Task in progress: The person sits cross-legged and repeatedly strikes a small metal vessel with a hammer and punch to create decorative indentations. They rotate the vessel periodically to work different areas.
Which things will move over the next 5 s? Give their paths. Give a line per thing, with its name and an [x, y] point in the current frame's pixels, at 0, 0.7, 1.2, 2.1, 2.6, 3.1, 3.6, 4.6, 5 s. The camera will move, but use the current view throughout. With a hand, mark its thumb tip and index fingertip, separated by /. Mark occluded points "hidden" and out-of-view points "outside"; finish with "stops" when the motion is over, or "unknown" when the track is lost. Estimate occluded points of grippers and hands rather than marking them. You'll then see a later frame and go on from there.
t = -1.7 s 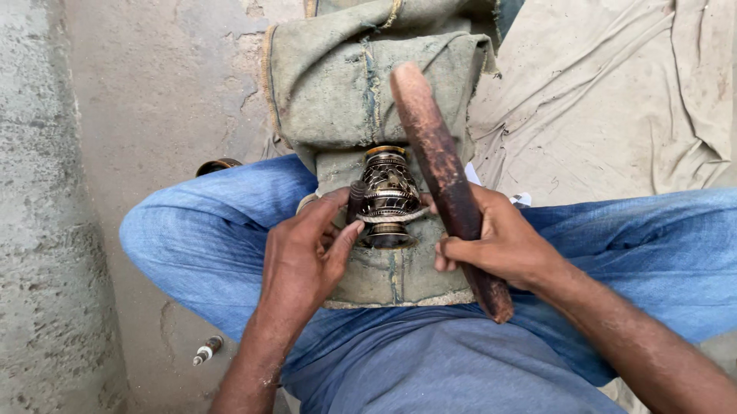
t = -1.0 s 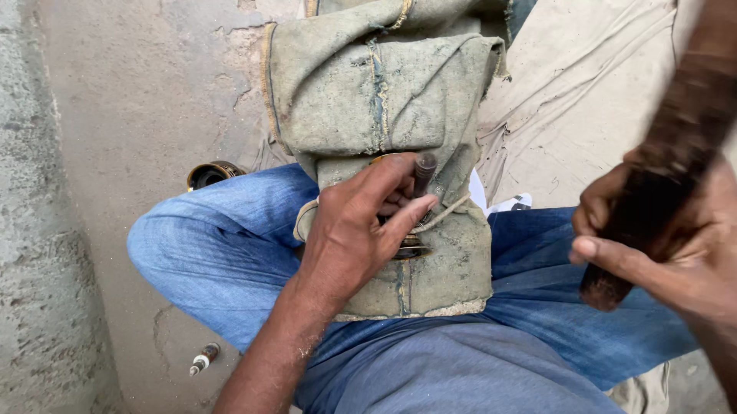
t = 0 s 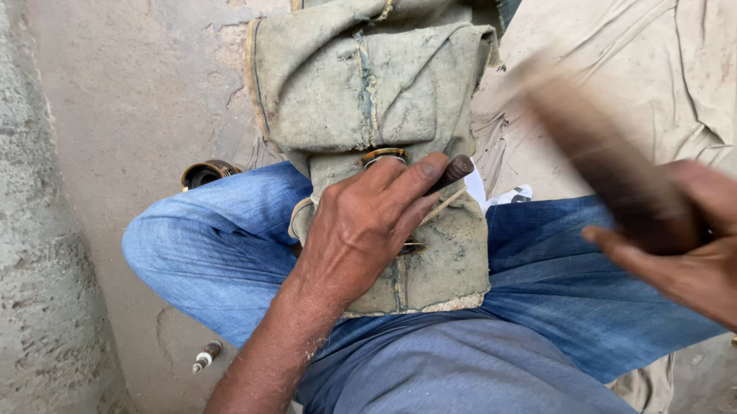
wooden mallet stick: [610, 161] [599, 201] [574, 181] [540, 152] [540, 152] [540, 152] [540, 152] [654, 56] [665, 93]
dark metal punch: [447, 175] [402, 201] hidden hidden hidden hidden [242, 187] [379, 181] [383, 163]
left hand: [433, 204]/[442, 156] [407, 210]/[403, 175] [332, 147]/[336, 131] [318, 135]/[315, 127] [326, 126]/[321, 120] [340, 123]/[335, 120] [241, 198]/[242, 175] [392, 210]/[387, 170] [398, 195]/[381, 140]
right hand: [609, 249]/[613, 218] [581, 267]/[591, 236] [703, 157]/outside [455, 183]/[442, 179] [450, 222]/[439, 217] [517, 249]/[511, 240] [628, 151]/[642, 127] [604, 67]/[631, 44] [580, 218]/[591, 166]

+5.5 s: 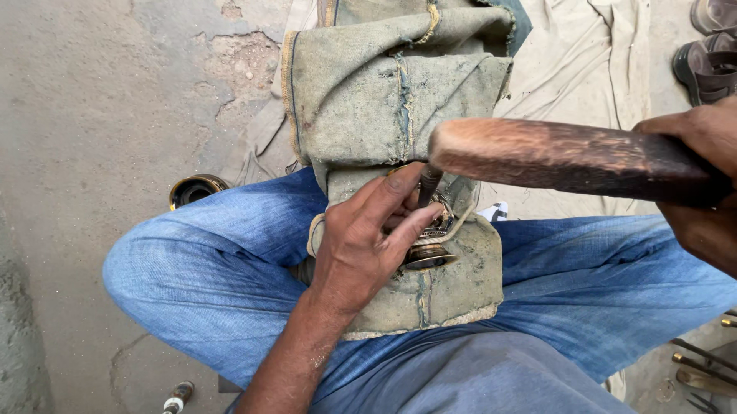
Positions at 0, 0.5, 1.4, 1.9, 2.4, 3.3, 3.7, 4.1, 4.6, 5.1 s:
wooden mallet stick: [587, 159] [601, 146] [611, 167] [632, 160] [624, 180] [691, 163] [597, 182] [573, 156] [548, 159] [563, 138]
dark metal punch: [428, 185] [438, 191] [448, 193] [455, 197] [463, 199] [467, 204] [448, 194] [403, 194] [403, 206] [408, 197]
left hand: [439, 217]/[425, 165] [441, 219]/[434, 167] [445, 221]/[449, 168] [446, 225]/[457, 176] [450, 228]/[466, 179] [453, 228]/[475, 182] [442, 223]/[448, 181] [423, 215]/[397, 173] [425, 217]/[407, 188] [424, 221]/[405, 176]
right hand: [640, 174]/[626, 155] [647, 173]/[630, 163] [647, 180]/[644, 149] [649, 188]/[651, 157] [650, 191]/[659, 162] [653, 212]/[657, 180] [627, 219]/[621, 189] [641, 177]/[625, 147] [642, 148]/[618, 129] [617, 150]/[612, 120]

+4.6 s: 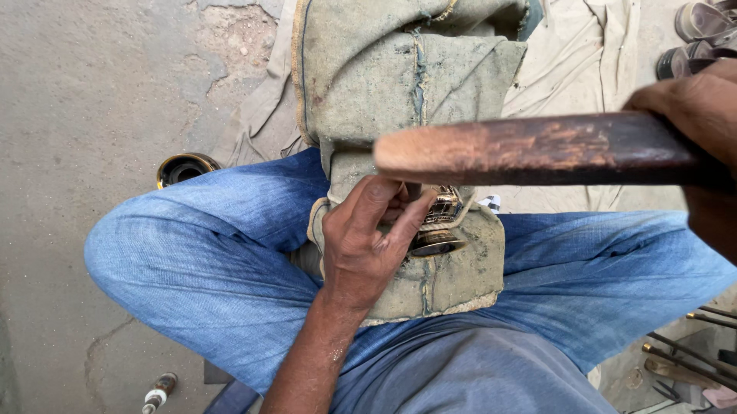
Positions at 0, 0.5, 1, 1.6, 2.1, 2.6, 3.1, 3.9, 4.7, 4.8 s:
wooden mallet stick: [553, 149] [574, 127] [573, 158] [571, 161] [608, 145] [586, 167] [622, 158] [678, 130] [573, 123] [670, 83]
dark metal punch: [412, 190] [417, 181] [421, 190] [426, 192] [438, 187] [436, 192] [446, 191] [465, 161] [442, 168] [444, 177]
left hand: [433, 202]/[418, 171] [431, 206]/[416, 158] [435, 207]/[425, 158] [438, 209]/[427, 163] [438, 212]/[438, 168] [438, 212]/[442, 167] [439, 212]/[445, 170] [455, 199]/[463, 136] [443, 204]/[445, 146] [439, 209]/[450, 159]
right hand: [646, 141]/[622, 121] [626, 140]/[624, 110] [630, 147]/[635, 116] [647, 156]/[643, 124] [660, 165]/[650, 126] [663, 169]/[656, 131] [657, 170]/[648, 138] [611, 172]/[632, 165] [612, 143]/[626, 141] [611, 142]/[623, 140]

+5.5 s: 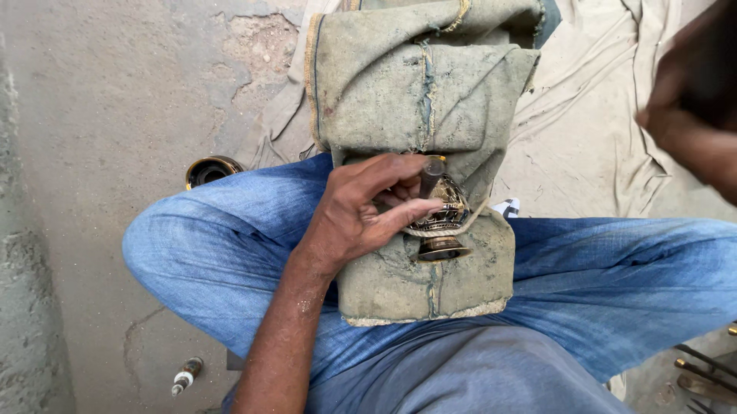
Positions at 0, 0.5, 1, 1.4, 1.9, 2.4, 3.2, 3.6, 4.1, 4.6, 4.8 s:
wooden mallet stick: [712, 69] [625, 157] [475, 142] [550, 183] [604, 222] [578, 188] [560, 199] [555, 201] [555, 229] [573, 217] [572, 219]
dark metal punch: [430, 179] [412, 268] [438, 277] [451, 224] [469, 179] [480, 183] [484, 182] [488, 183] [495, 185] [498, 188] [499, 190]
left hand: [433, 211]/[429, 163] [423, 278]/[403, 242] [418, 275]/[440, 245] [440, 240]/[457, 207] [467, 208]/[468, 164] [469, 210]/[480, 164] [471, 211]/[485, 166] [472, 212]/[488, 167] [479, 214]/[494, 166] [484, 214]/[500, 171] [482, 215]/[499, 172]
right hand: [644, 129]/[653, 120] [501, 216]/[517, 193] [472, 232]/[458, 182] [519, 259]/[521, 237] [541, 261]/[548, 246] [548, 267]/[566, 231] [566, 258]/[577, 228] [558, 263]/[572, 237] [560, 269]/[581, 247] [565, 278]/[581, 254] [560, 279]/[578, 257]

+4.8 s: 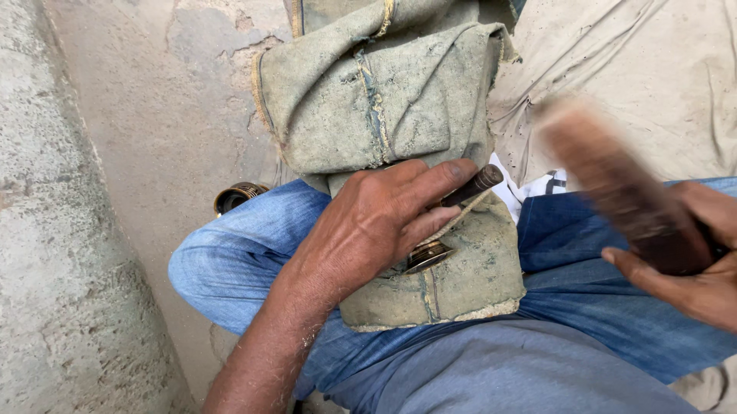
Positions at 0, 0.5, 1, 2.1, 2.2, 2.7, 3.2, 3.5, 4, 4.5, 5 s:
wooden mallet stick: [625, 186] [605, 214] [647, 183] [583, 100] [585, 102] [572, 154] [638, 109] [602, 157] [645, 136] [662, 149] [643, 163]
dark metal punch: [473, 186] [473, 191] [477, 191] [416, 187] [414, 184] [421, 195] [434, 189] [434, 196] [445, 192] [452, 193] [455, 194]
left hand: [458, 216]/[469, 167] [459, 219]/[475, 169] [459, 220]/[475, 170] [427, 209]/[407, 172] [427, 207]/[408, 170] [433, 212]/[415, 171] [436, 215]/[424, 171] [436, 217]/[426, 172] [441, 218]/[436, 171] [441, 222]/[445, 173] [443, 223]/[449, 175]
right hand: [614, 261]/[636, 232] [614, 263]/[634, 240] [615, 260]/[639, 240] [645, 136]/[641, 102] [635, 148]/[632, 114] [647, 160]/[654, 123] [663, 162]/[663, 151] [661, 162]/[664, 143] [669, 164]/[675, 129] [673, 177]/[675, 146] [682, 185]/[693, 146]

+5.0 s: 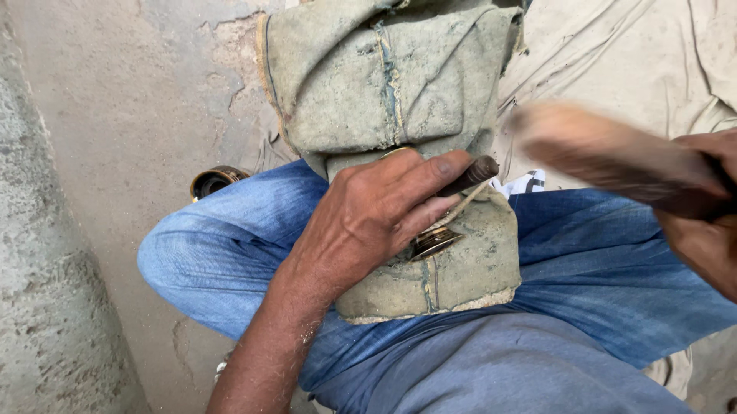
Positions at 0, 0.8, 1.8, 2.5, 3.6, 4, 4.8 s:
wooden mallet stick: [628, 161] [568, 91] [574, 141] [640, 105] [680, 121] [714, 93] [552, 130]
dark metal punch: [470, 177] [399, 178] [416, 185] [430, 179] [445, 184] [452, 186] [396, 196]
left hand: [454, 207]/[467, 156] [423, 199]/[394, 164] [429, 204]/[412, 166] [435, 204]/[423, 159] [440, 207]/[439, 163] [440, 214]/[444, 167] [415, 200]/[394, 176]
right hand: [663, 182]/[673, 147] [625, 142]/[624, 105] [652, 144]/[651, 108] [659, 142]/[673, 102] [675, 148]/[682, 122] [664, 151]/[673, 133] [656, 107]/[657, 74]

